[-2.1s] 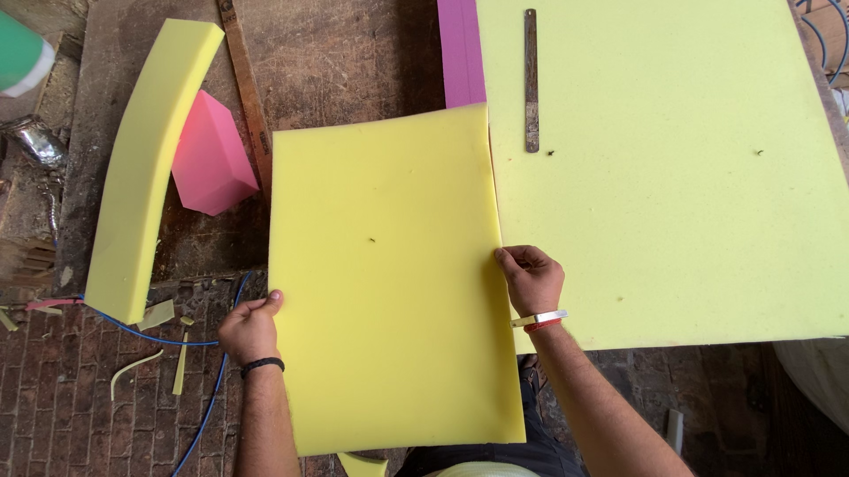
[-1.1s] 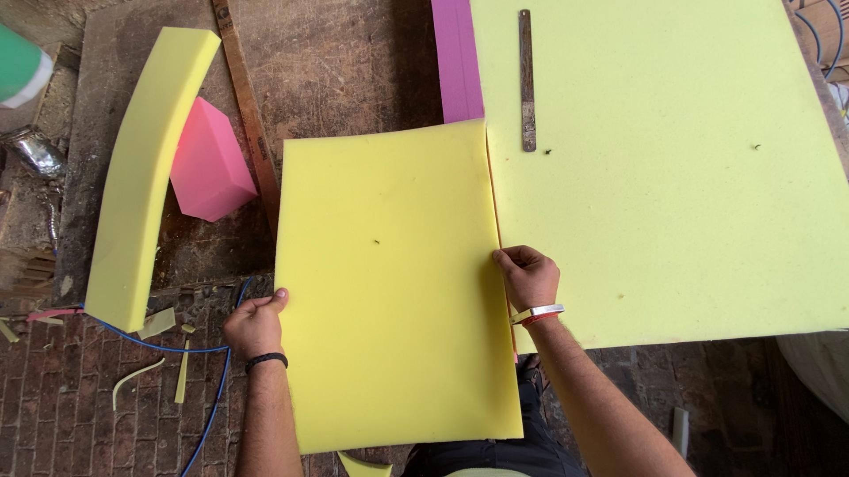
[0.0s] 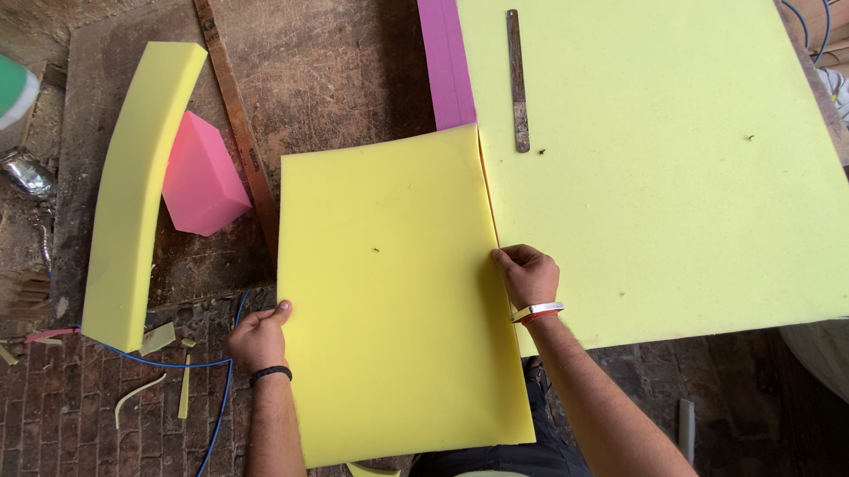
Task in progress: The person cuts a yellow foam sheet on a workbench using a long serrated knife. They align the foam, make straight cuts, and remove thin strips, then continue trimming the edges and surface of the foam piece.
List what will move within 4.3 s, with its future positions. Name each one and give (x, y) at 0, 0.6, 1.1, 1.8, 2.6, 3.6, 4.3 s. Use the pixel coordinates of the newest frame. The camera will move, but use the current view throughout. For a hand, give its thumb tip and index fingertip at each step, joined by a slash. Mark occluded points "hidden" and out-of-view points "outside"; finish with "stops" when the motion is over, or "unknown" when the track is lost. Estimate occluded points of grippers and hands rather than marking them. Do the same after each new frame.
yellow foam sheet: (395, 291) (393, 291) (382, 284) (376, 275) (389, 280) (392, 291) (397, 301)
left hand: (285, 304)/(282, 315) (284, 305)/(278, 314) (277, 305)/(273, 310) (258, 296)/(254, 301) (276, 306)/(271, 312) (492, 202)/(469, 218) (435, 136)/(429, 140)
right hand: (497, 251)/(500, 255) (501, 254)/(505, 258) (511, 294)/(521, 313) (496, 375)/(509, 386) (513, 373)/(525, 386) (505, 196)/(517, 156) (506, 203)/(515, 165)

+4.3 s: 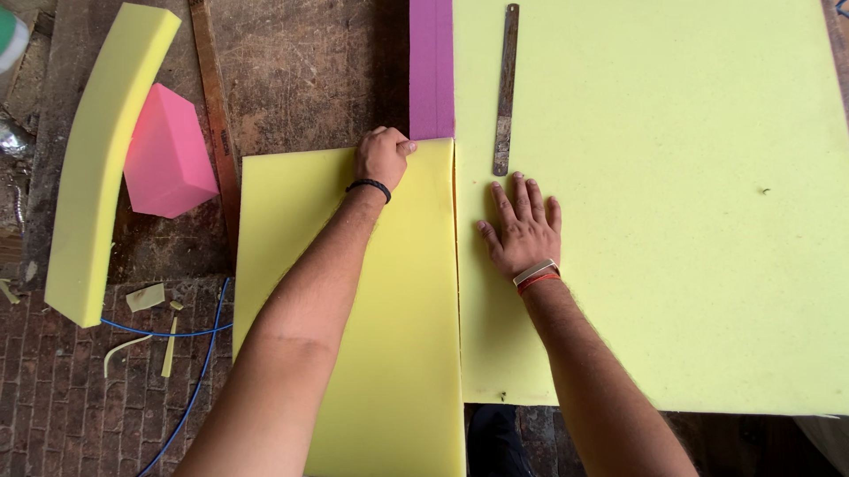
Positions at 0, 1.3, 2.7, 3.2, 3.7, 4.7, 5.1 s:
yellow foam sheet: (356, 311) (355, 304) (349, 293) (347, 294) (348, 288) (349, 297) (349, 297)
long serrated knife blade: (505, 90) (505, 90) (505, 90) (505, 90) (505, 90) (505, 90) (507, 67)
small yellow foam scrap: hidden (393, 138) (396, 148) (406, 152) (406, 160) (458, 152) (459, 162)
left hand: (416, 138)/(410, 142) (403, 150)/(392, 136) (396, 144)/(391, 142) (410, 154)/(399, 152) (407, 165)/(398, 164) (472, 195)/(449, 150) (464, 203)/(441, 156)
right hand: (482, 222)/(498, 181) (484, 222)/(501, 183) (485, 227)/(505, 186) (474, 232)/(503, 183) (436, 183)/(444, 150) (474, 155)/(516, 116) (473, 157)/(510, 117)

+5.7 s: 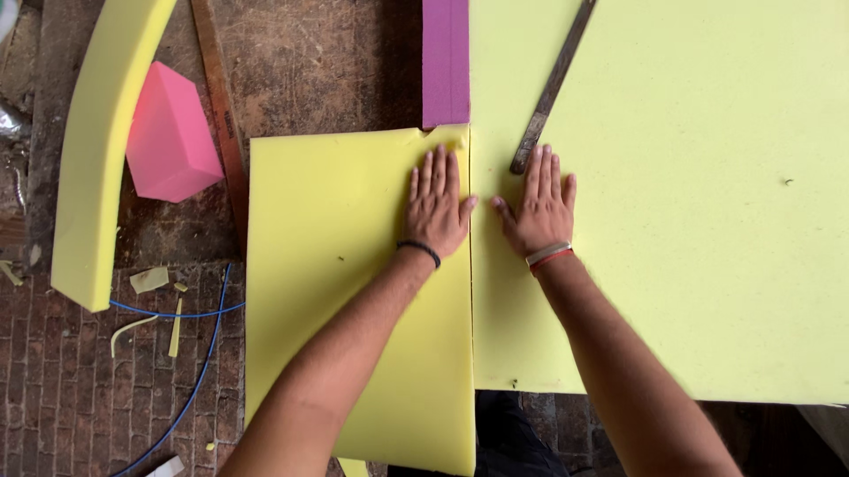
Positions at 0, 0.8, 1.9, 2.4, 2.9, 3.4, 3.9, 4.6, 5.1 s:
long serrated knife blade: (553, 85) (546, 101) stops
small yellow foam scrap: (458, 144) (466, 238) (398, 101) (342, 107) (351, 105) (375, 262) (403, 329) hidden hidden
left hand: (476, 192)/(449, 149) (496, 298)/(457, 247) (408, 131)/(385, 92) (351, 137)/(332, 102) (361, 133)/(340, 94) (403, 310)/(368, 267) (426, 365)/(404, 338) (486, 347)/(449, 303) (481, 363)/(447, 319)
right hand: (495, 195)/(539, 147) (498, 205)/(527, 161) (511, 215)/(541, 171) unknown

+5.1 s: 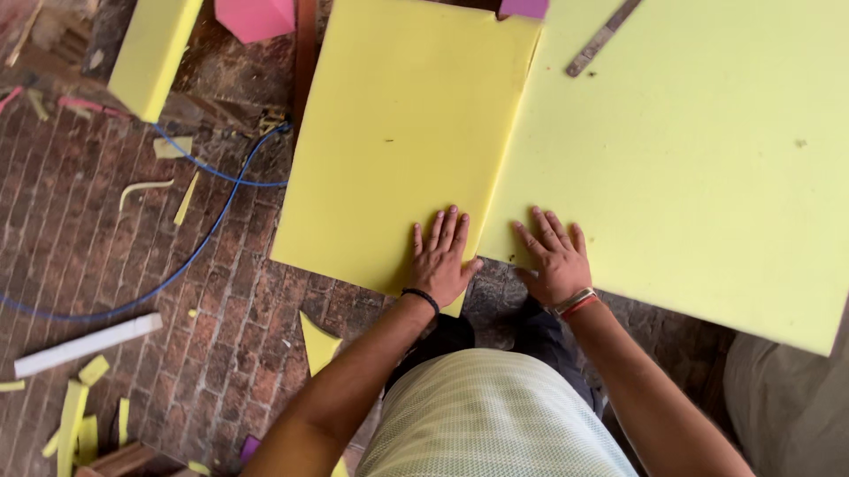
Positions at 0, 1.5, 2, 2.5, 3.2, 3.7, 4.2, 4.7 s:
long serrated knife blade: (604, 36) (534, 286) (499, 176) (448, 157) (430, 114) (447, 70) (509, 32) (416, 13)
left hand: (479, 260)/(462, 213) (440, 308)/(433, 261) (446, 308)/(438, 270) (393, 248)/(380, 227) (349, 144)/(340, 120) (399, 44)/(398, 21) (420, 91)/(410, 83) (411, 58)/(403, 57)
right hand: (518, 271)/(516, 225) (534, 284)/(525, 281) (514, 273)/(511, 253) (486, 222)/(483, 224) (421, 195)/(439, 180) (423, 154)/(438, 152) (471, 120)/(489, 120) (410, 115)/(432, 88)

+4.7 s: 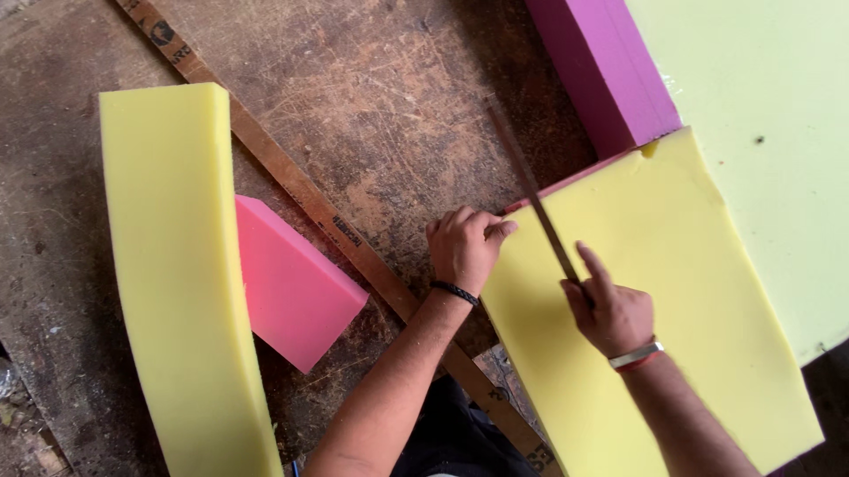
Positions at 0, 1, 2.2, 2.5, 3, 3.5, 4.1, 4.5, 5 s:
long serrated knife blade: (533, 196) (595, 401) (642, 387) outside outside outside outside outside outside
yellow foam strip: hidden (515, 349) outside outside outside outside outside outside outside
left hand: (514, 225)/(494, 227) (425, 215)/(413, 217) outside outside outside outside outside outside outside
right hand: (569, 282)/(581, 246) outside/(640, 464) (646, 467)/(652, 431) outside outside outside outside outside outside

